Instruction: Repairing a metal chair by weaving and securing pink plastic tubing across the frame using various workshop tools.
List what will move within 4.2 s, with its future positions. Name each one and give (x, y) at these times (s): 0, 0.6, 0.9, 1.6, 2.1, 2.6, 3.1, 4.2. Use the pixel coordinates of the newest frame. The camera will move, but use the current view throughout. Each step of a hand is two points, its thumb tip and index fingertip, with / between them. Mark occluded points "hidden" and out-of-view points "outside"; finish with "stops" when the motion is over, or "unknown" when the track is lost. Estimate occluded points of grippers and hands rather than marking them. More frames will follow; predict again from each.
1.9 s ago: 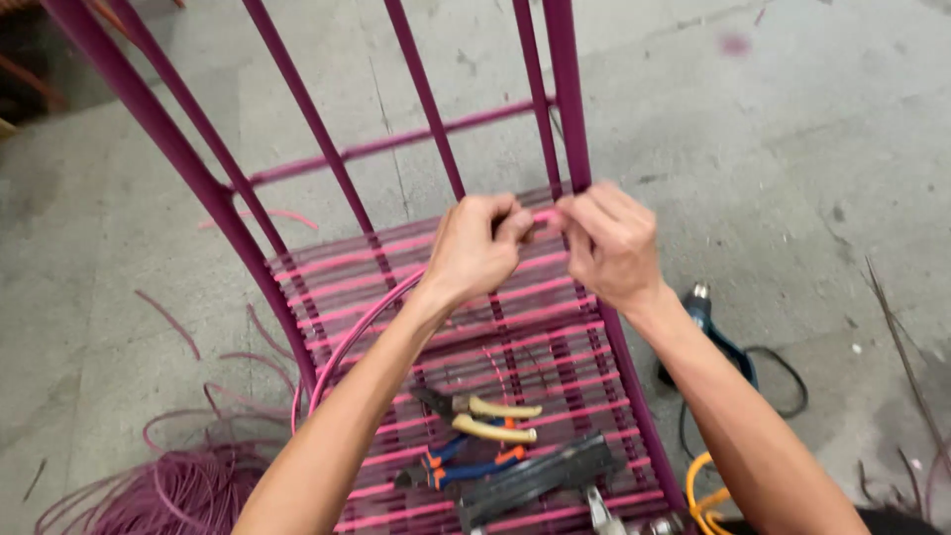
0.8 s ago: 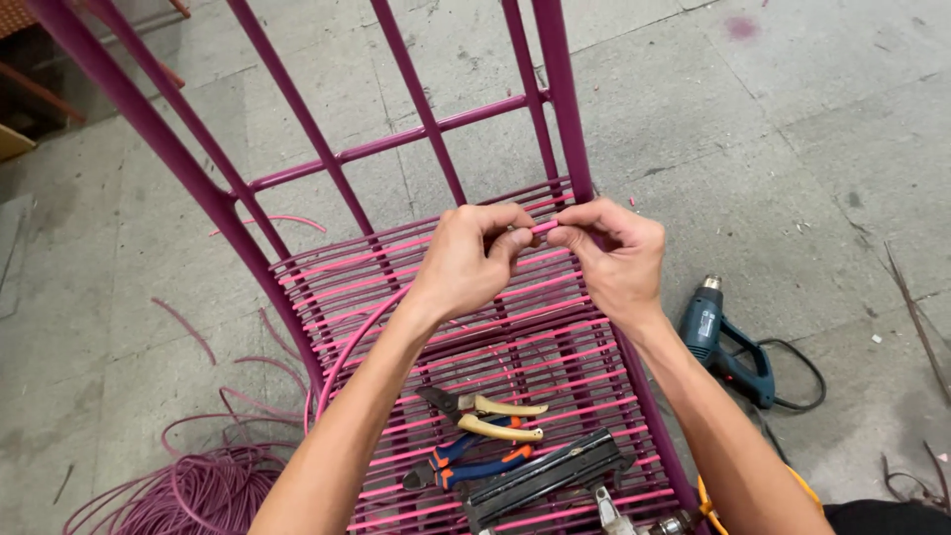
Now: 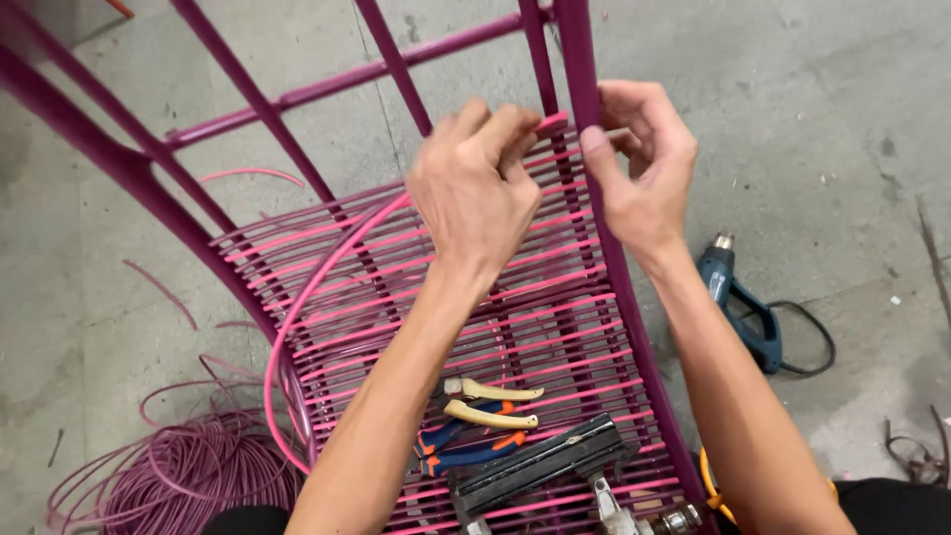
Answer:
pink plastic tubing strand: (345, 245) (343, 236) (331, 236) (338, 240) (318, 240) (313, 240) (294, 269) (304, 233)
left hand: (522, 138)/(530, 125) (509, 126)/(517, 117) (499, 137)/(515, 122) (505, 135)/(515, 122) (509, 127)/(519, 113) (510, 120)/(517, 106) (522, 159)/(519, 154) (502, 125)/(521, 100)
right hand: (588, 127)/(598, 91) (576, 105)/(582, 101) (569, 92)/(585, 111) (600, 102)/(575, 91) (556, 101)/(565, 67) (557, 86)/(548, 84) (555, 153)/(551, 152) (557, 85)/(553, 69)

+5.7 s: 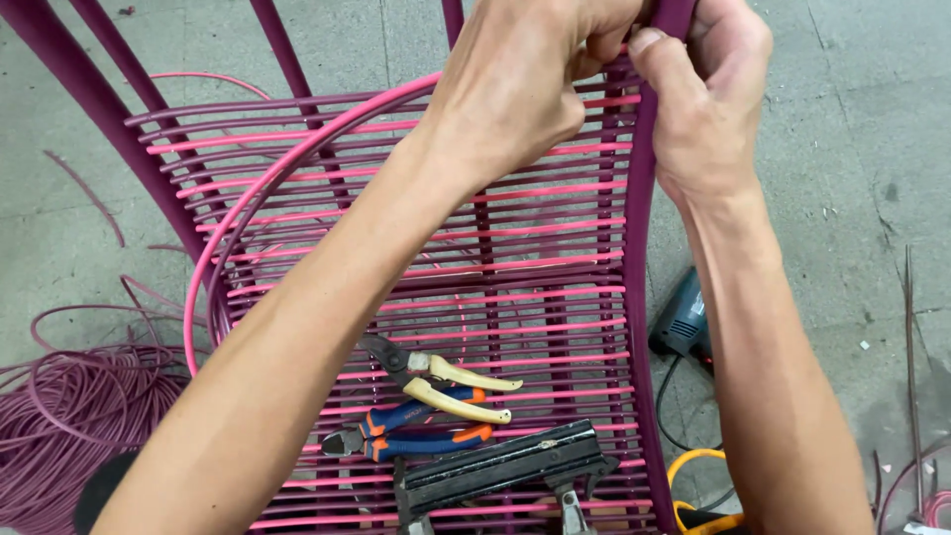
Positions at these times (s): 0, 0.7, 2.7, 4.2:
pink plastic tubing strand: (297, 152) (297, 152) (314, 163) (333, 115)
left hand: (562, 72)/(585, 47) (569, 63)/(582, 38) (568, 76)/(598, 53) (587, 51)/(607, 45)

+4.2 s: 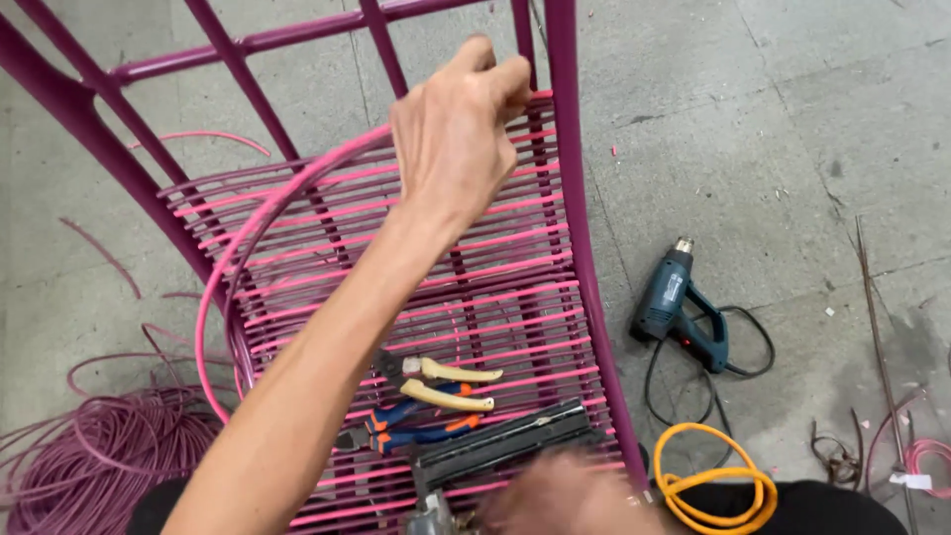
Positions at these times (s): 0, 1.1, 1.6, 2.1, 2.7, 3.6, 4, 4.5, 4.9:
pink plastic tubing strand: (297, 181) (284, 211) (290, 240) (284, 229) (283, 232) (283, 227) (280, 230) (292, 212) (290, 216)
blue Bosch heat gun: (672, 302) (718, 297) (638, 281) (629, 285) (635, 295) (691, 301) (705, 252) (666, 293) (666, 293)
left hand: (498, 107)/(512, 102) (483, 125)/(496, 109) (486, 118)/(479, 101) (476, 127)/(485, 115) (478, 132)/(486, 120) (480, 131)/(487, 117) (482, 127)/(498, 101) (488, 136)/(500, 122) (488, 132)/(493, 118)

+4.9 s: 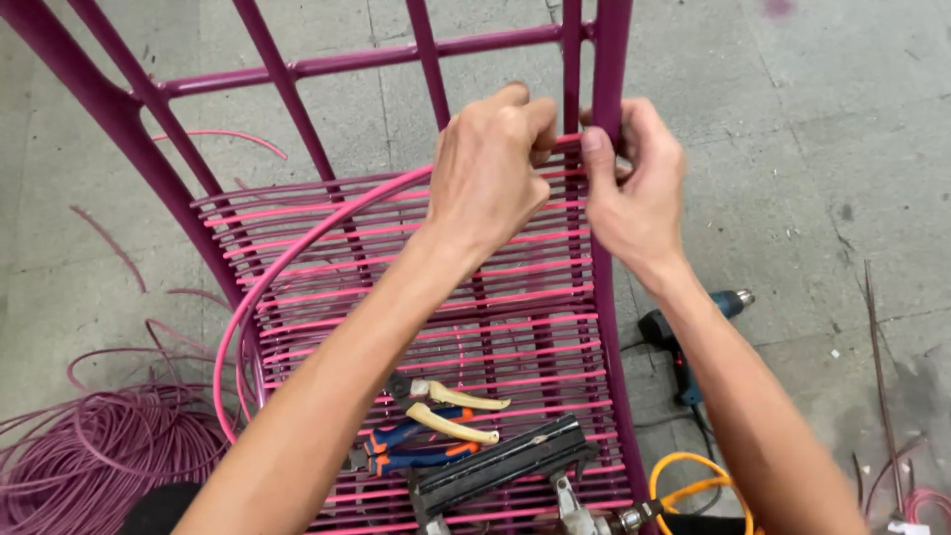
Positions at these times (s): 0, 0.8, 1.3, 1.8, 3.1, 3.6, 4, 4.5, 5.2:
pink plastic tubing strand: (319, 229) (308, 200) (322, 217) (314, 217) (313, 225) (310, 229) (315, 226) (314, 232) (314, 243)
worn metal pneumatic staple gun: (505, 483) (505, 483) (505, 483) (505, 499) (663, 266) (663, 266) (656, 264) (616, 337) (524, 499)
right hand: (589, 127)/(587, 119) (599, 133)/(594, 128) (586, 145)/(599, 123) outside (615, 302)/(636, 280) (618, 306)/(636, 279) (612, 316)/(639, 286) (616, 406)/(633, 329) outside/(470, 529)

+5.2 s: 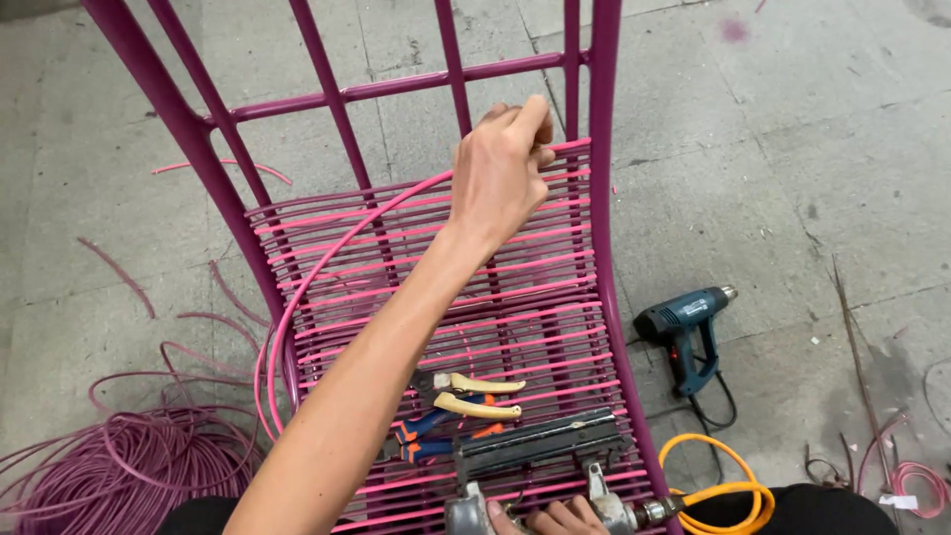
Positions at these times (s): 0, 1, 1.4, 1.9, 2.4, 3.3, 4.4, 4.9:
pink plastic tubing strand: (349, 236) (347, 242) (334, 239) (311, 227) (243, 216) (293, 234) (314, 253) (322, 226)
left hand: (534, 152)/(534, 135) (521, 172)/(538, 118) (442, 171)/(447, 146) (425, 177)/(456, 140) (435, 167)/(455, 153) (430, 176)/(455, 160) (446, 177)/(474, 152) (463, 180)/(482, 169)
right hand: (521, 529)/(494, 507) (557, 147)/(555, 125) (549, 153)/(512, 133) (547, 158)/(505, 139) (551, 167)/(504, 145) (555, 167)/(532, 152) (537, 155)/(514, 146) (549, 155)/(518, 149)

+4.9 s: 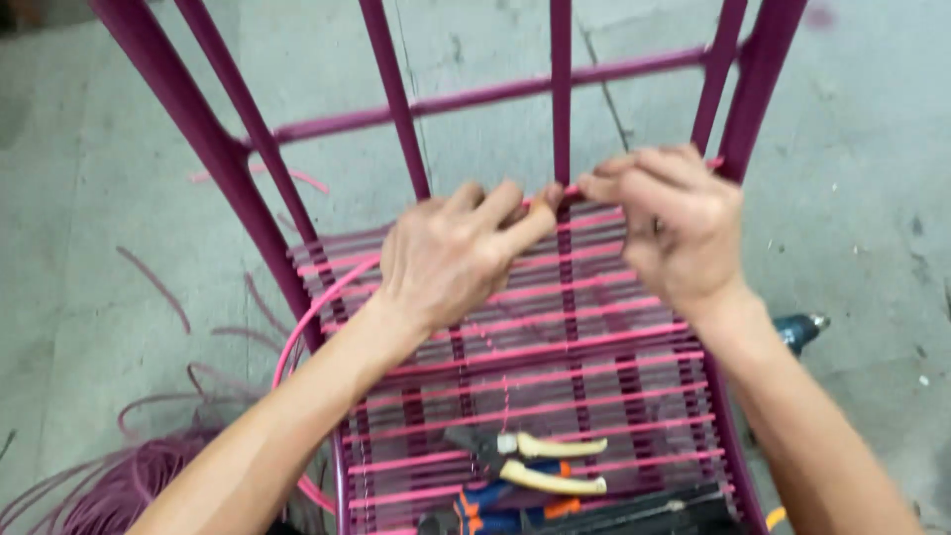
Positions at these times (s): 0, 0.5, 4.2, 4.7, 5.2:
pink plastic tubing strand: (354, 273) (352, 256) (356, 271) (363, 258) (367, 252)
worn metal pneumatic staple gun: (654, 514) (654, 514) hidden hidden (757, 380)
left hand: (522, 219)/(547, 206) (526, 210)/(553, 193) (519, 226)/(520, 219) (510, 215)/(540, 201) (515, 209)/(543, 196)
right hand: (630, 188)/(593, 181) (594, 204)/(591, 186) unknown

